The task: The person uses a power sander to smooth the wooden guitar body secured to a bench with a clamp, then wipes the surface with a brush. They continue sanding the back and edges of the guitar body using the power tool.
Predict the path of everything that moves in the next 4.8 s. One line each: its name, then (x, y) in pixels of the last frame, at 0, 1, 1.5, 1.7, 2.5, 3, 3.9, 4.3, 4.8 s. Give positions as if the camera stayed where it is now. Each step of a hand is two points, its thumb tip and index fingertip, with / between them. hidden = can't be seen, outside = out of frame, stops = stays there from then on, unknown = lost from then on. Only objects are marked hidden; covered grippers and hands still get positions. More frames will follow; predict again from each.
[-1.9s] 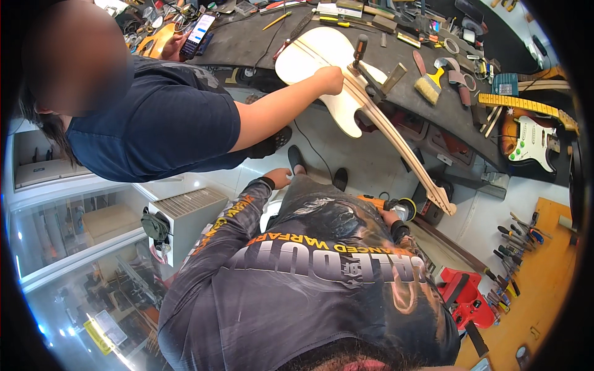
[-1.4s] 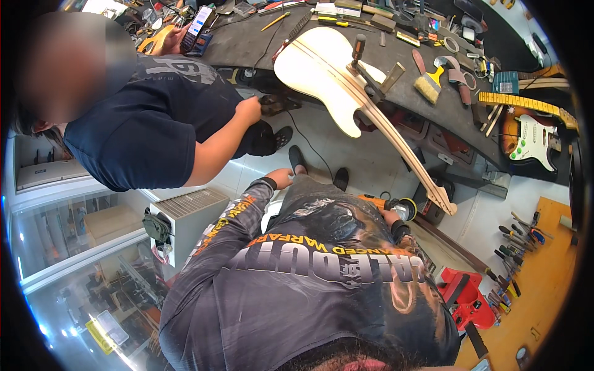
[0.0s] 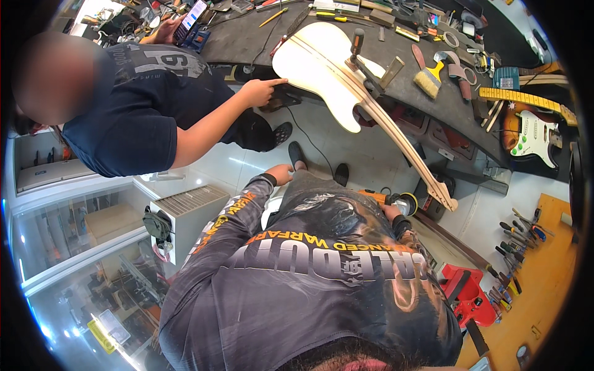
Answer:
orange power sander with yellow pad: (386, 200) (386, 201) (387, 203) (387, 205) (389, 210) (391, 210) (386, 198) (394, 201) (403, 204)
left hand: (292, 179)/(292, 171) (292, 180)/(292, 173) (297, 174)/(298, 160) (313, 127)/(307, 98) (316, 121)/(321, 93) (311, 116)/(311, 88) (295, 185)/(297, 183) (308, 291)/(386, 316) (382, 273)/(420, 301)
right hand: (378, 204)/(379, 209) (378, 203)/(380, 210) (378, 205)/(382, 211) (380, 209)/(385, 214) (382, 218)/(382, 214) (386, 218)/(383, 214) (379, 204)/(387, 205) stops

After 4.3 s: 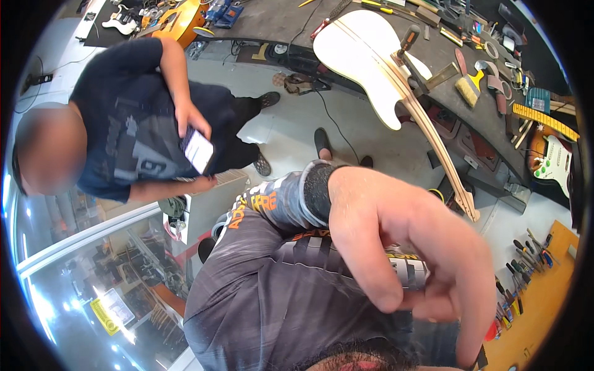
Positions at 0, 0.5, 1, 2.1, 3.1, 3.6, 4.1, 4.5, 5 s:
orange power sander with yellow pad: (418, 202) (426, 207) (410, 200) (359, 155) (286, 117) (280, 114) (291, 121) (294, 106) (299, 101)
left hand: (389, 317)/(465, 340) (426, 287)/(455, 316) (358, 170)/(356, 164) (313, 145)/(320, 136) (264, 158)/(264, 154) (259, 153)/(258, 156) (276, 168)/(275, 160) (286, 158)/(285, 153) (289, 152)/(286, 148)
right hand: (403, 200)/(407, 203) (405, 204)/(404, 207) (402, 200)/(399, 204) (370, 149)/(372, 159) (282, 99)/(292, 101) (279, 91)/(292, 96) (273, 114)/(287, 111) (266, 97)/(285, 95) (269, 83)/(291, 90)

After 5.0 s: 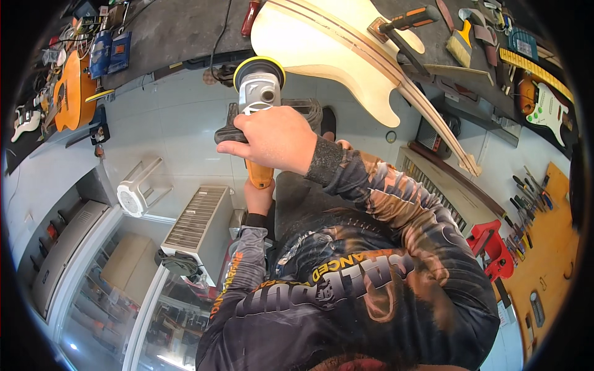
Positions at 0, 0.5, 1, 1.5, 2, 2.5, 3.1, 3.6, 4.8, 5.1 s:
orange power sander with yellow pad: (260, 125) (264, 123) (257, 122) (261, 121) (260, 121) (281, 116) (271, 120) (290, 117) (285, 118) (304, 117)
left hand: (272, 178)/(266, 172) (276, 176)/(270, 170) (273, 176)/(267, 170) (277, 174)/(272, 169) (278, 173)/(272, 168) (286, 172)/(280, 166) (284, 174)/(278, 169) (294, 174)/(288, 168) (294, 175)/(288, 170) (303, 174)/(298, 167)
right hand: (223, 150)/(253, 134) (227, 146)/(257, 131) (219, 155)/(249, 137) (225, 149)/(253, 131) (225, 150)/(254, 131) (252, 142)/(280, 127) (240, 151)/(270, 134) (265, 139)/(295, 125) (259, 143)/(288, 125) (280, 134)/(311, 122)

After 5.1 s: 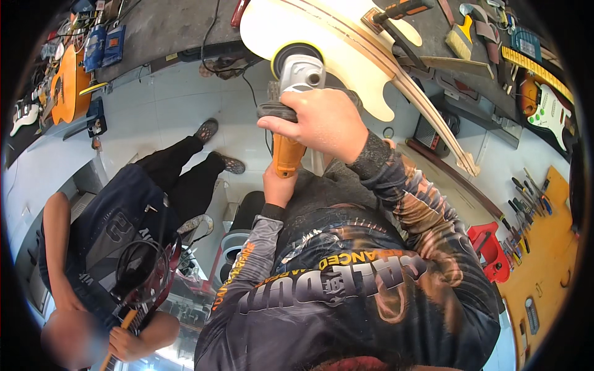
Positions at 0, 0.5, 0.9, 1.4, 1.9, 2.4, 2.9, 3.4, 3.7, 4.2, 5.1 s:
orange power sander with yellow pad: (293, 109) (288, 111) (278, 111) (294, 112) (285, 133) (263, 117) (273, 112) (274, 111) (266, 109) (286, 105) (296, 109)
left hand: (294, 169)/(288, 161) (292, 168)/(286, 161) (290, 170)/(284, 163) (294, 164)/(287, 157) (294, 183)/(285, 173) (286, 167)/(279, 165) (287, 166)/(281, 161) (289, 165)/(283, 160) (289, 163)/(283, 158) (294, 162)/(287, 156) (287, 166)/(281, 157)
right hand: (263, 125)/(297, 113) (258, 128)/(290, 113) (246, 130)/(279, 114) (273, 127)/(303, 115) (273, 168)/(287, 149) (226, 144)/(257, 124) (233, 131)/(264, 114) (238, 130)/(268, 113) (230, 130)/(258, 111) (256, 118)/(287, 107) (272, 119)/(304, 116)

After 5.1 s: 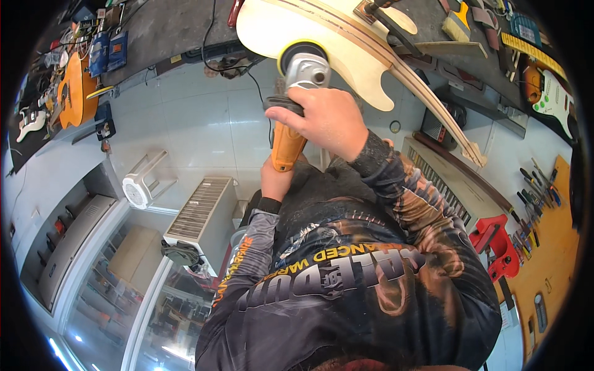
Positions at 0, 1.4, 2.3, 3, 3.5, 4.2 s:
left hand: (291, 162)/(285, 154) (266, 154)/(263, 145) (262, 151)/(262, 140) (264, 154)/(263, 143) (280, 163)/(275, 154) (291, 163)/(284, 157)
right hand: (268, 117)/(301, 112) (267, 107)/(298, 113) (274, 109)/(305, 118) (272, 110)/(301, 115) (269, 120)/(299, 116) (261, 129)/(290, 115)

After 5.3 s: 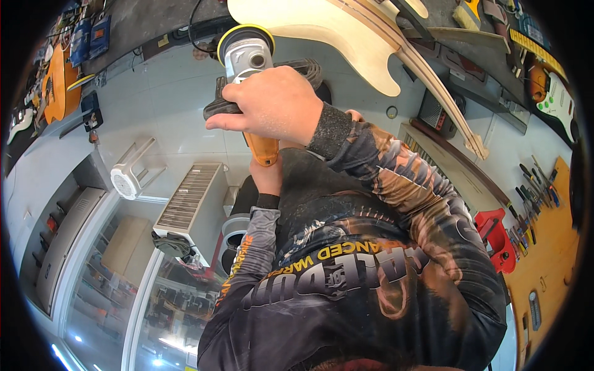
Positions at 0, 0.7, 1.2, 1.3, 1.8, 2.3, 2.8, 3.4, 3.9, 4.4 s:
orange power sander with yellow pad: (254, 96) (263, 93) (247, 96) (249, 94) (252, 91) (266, 89) (278, 84) (291, 112) (273, 98) (307, 96)
left hand: (277, 151)/(271, 149) (281, 151)/(275, 147) (275, 149)/(268, 146) (276, 148)/(269, 145) (277, 146)/(271, 143) (282, 149)/(276, 144) (283, 146)/(277, 139) (292, 170)/(286, 161) (285, 161)/(278, 154) (305, 154)/(297, 147)
right hand: (212, 130)/(247, 104) (219, 120)/(254, 101) (201, 130)/(234, 105) (202, 127)/(236, 102) (204, 125)/(239, 99) (225, 117)/(260, 96) (240, 105)/(277, 89) (260, 138)/(290, 125) (231, 128)/(263, 111) (280, 112)/(310, 102)

